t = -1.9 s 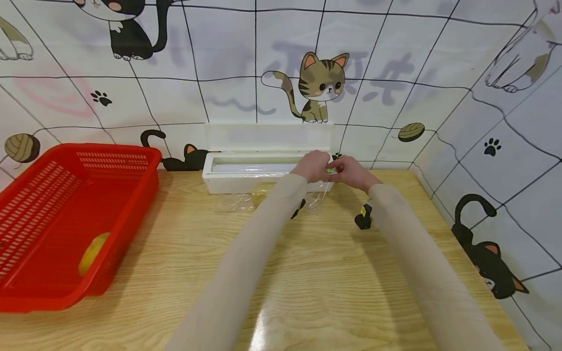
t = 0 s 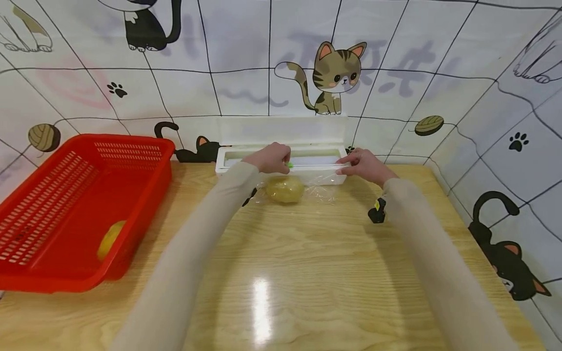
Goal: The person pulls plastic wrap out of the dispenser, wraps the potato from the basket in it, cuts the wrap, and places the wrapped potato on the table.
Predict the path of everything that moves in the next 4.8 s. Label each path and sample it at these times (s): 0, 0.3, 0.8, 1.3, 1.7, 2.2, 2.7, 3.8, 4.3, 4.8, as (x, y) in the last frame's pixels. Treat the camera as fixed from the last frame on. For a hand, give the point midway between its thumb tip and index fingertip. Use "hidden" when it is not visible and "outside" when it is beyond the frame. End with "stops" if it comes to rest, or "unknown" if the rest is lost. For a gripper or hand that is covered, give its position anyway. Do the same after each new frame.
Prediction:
small green slide cutter: (290, 166) (282, 163) (222, 161) stops
left hand: (290, 166) (281, 166) (225, 165) (223, 164) (223, 163) (252, 167) (281, 175) (274, 174) (274, 175) (282, 183)
right hand: (341, 167) (340, 168) (340, 168) (339, 169) (341, 168) (342, 167) (343, 175) (341, 185) stops

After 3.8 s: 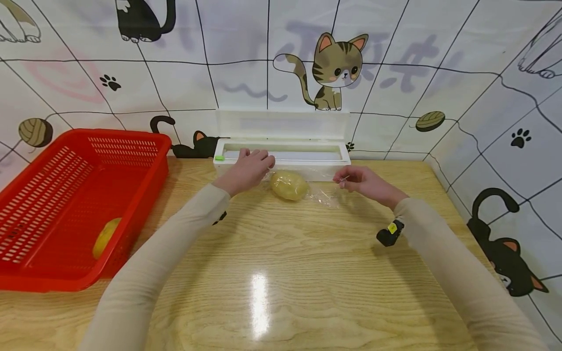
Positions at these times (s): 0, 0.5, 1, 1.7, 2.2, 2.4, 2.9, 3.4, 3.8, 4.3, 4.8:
yellow potato: (289, 185) (289, 185) (289, 185) (289, 185) (287, 186) (285, 186) (283, 185) (284, 185) (283, 185) (281, 186) (278, 193)
clear plastic wrap sheet: (299, 187) (298, 186) (298, 187) (297, 187) (292, 185) (287, 185) (284, 185) (285, 186) (283, 185) (281, 186) (278, 193)
left hand: (273, 171) (273, 171) (281, 180) (280, 183) (279, 184) (279, 184) (278, 184) (277, 184) (269, 180) (271, 186) (271, 195)
right hand: (340, 182) (340, 181) (338, 182) (334, 191) (317, 181) (303, 181) (305, 176) (307, 184) (306, 185) (292, 187) (292, 199)

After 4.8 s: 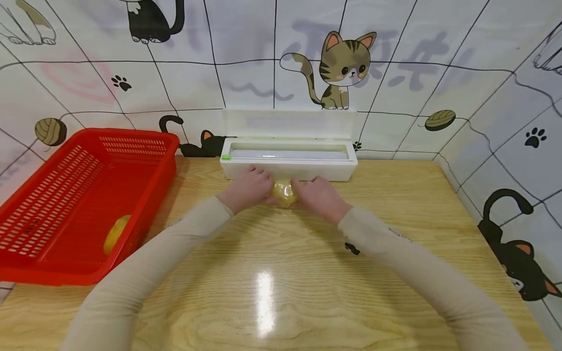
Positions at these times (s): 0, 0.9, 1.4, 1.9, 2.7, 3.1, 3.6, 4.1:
yellow potato: (284, 192) (290, 196) (291, 197) (288, 198) (291, 200) (287, 206) stops
clear plastic wrap sheet: (284, 192) (294, 196) (297, 198) (289, 198) (297, 201) (290, 207) (296, 209) (304, 221)
left hand: (278, 194) (288, 190) (291, 191) (291, 191) (296, 190) (290, 191) (289, 195) (295, 199)
right hand: (298, 199) (320, 205) (323, 211) (297, 199) (311, 209) (306, 222) (303, 218) (307, 217)

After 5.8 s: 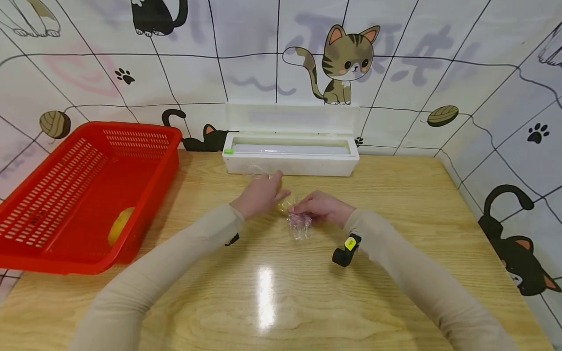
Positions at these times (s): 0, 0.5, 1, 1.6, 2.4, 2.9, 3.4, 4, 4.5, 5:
clear plastic wrap sheet: (293, 213) (290, 211) (287, 214) (281, 212) (277, 204) (278, 199) (279, 202) (282, 203) stops
left hand: (288, 189) (290, 189) (289, 189) (289, 187) (290, 179) (270, 183) (282, 193) (282, 185) (282, 186) (283, 195)
right hand: (294, 215) (295, 214) (300, 211) (288, 216) (286, 215) (288, 221) (288, 215) (286, 206) (288, 202) (292, 201)

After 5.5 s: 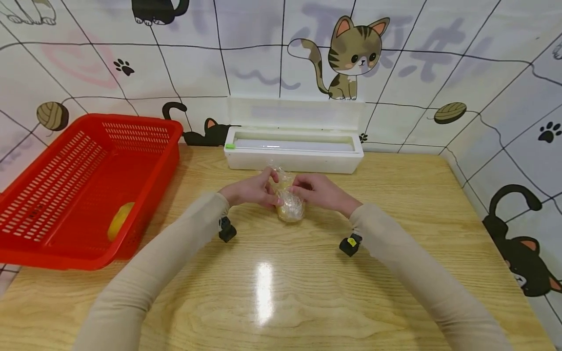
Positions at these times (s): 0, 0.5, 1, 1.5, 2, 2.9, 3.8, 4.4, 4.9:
yellow potato: (290, 205) (290, 205) (286, 205) (288, 205) (286, 197) (298, 192) (293, 193) (290, 198) (293, 199)
clear plastic wrap sheet: (288, 201) (288, 201) (284, 198) (285, 194) (284, 194) (298, 191) (292, 193) (289, 199) (291, 200)
left hand: (283, 193) (284, 196) (284, 193) (288, 192) (285, 189) (299, 192) (295, 194) (294, 200) (283, 205)
right hand: (295, 192) (298, 180) (296, 206) (293, 204) (290, 193) (305, 190) (297, 197) (291, 197) (293, 200)

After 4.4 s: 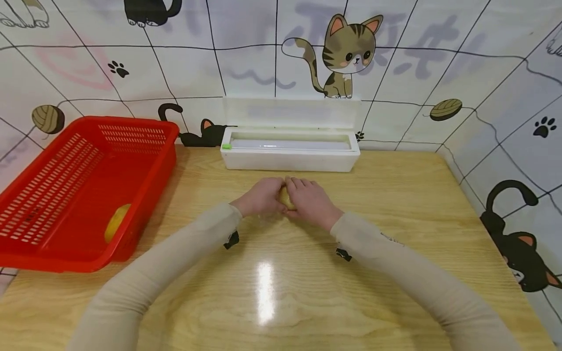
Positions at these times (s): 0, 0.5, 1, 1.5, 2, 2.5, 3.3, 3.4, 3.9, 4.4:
yellow potato: (286, 197) (290, 199) (290, 197) (291, 198) (290, 198) (293, 200) (292, 202) (292, 201) (295, 203) (298, 204)
left hand: (290, 199) (279, 205) (278, 206) (281, 213) (278, 212) (276, 217) (276, 213) (275, 211) (280, 205) (283, 209)
right hand: (288, 196) (290, 199) (295, 202) (293, 204) (288, 193) (290, 192) (289, 189) (289, 189) (289, 183) (287, 184)

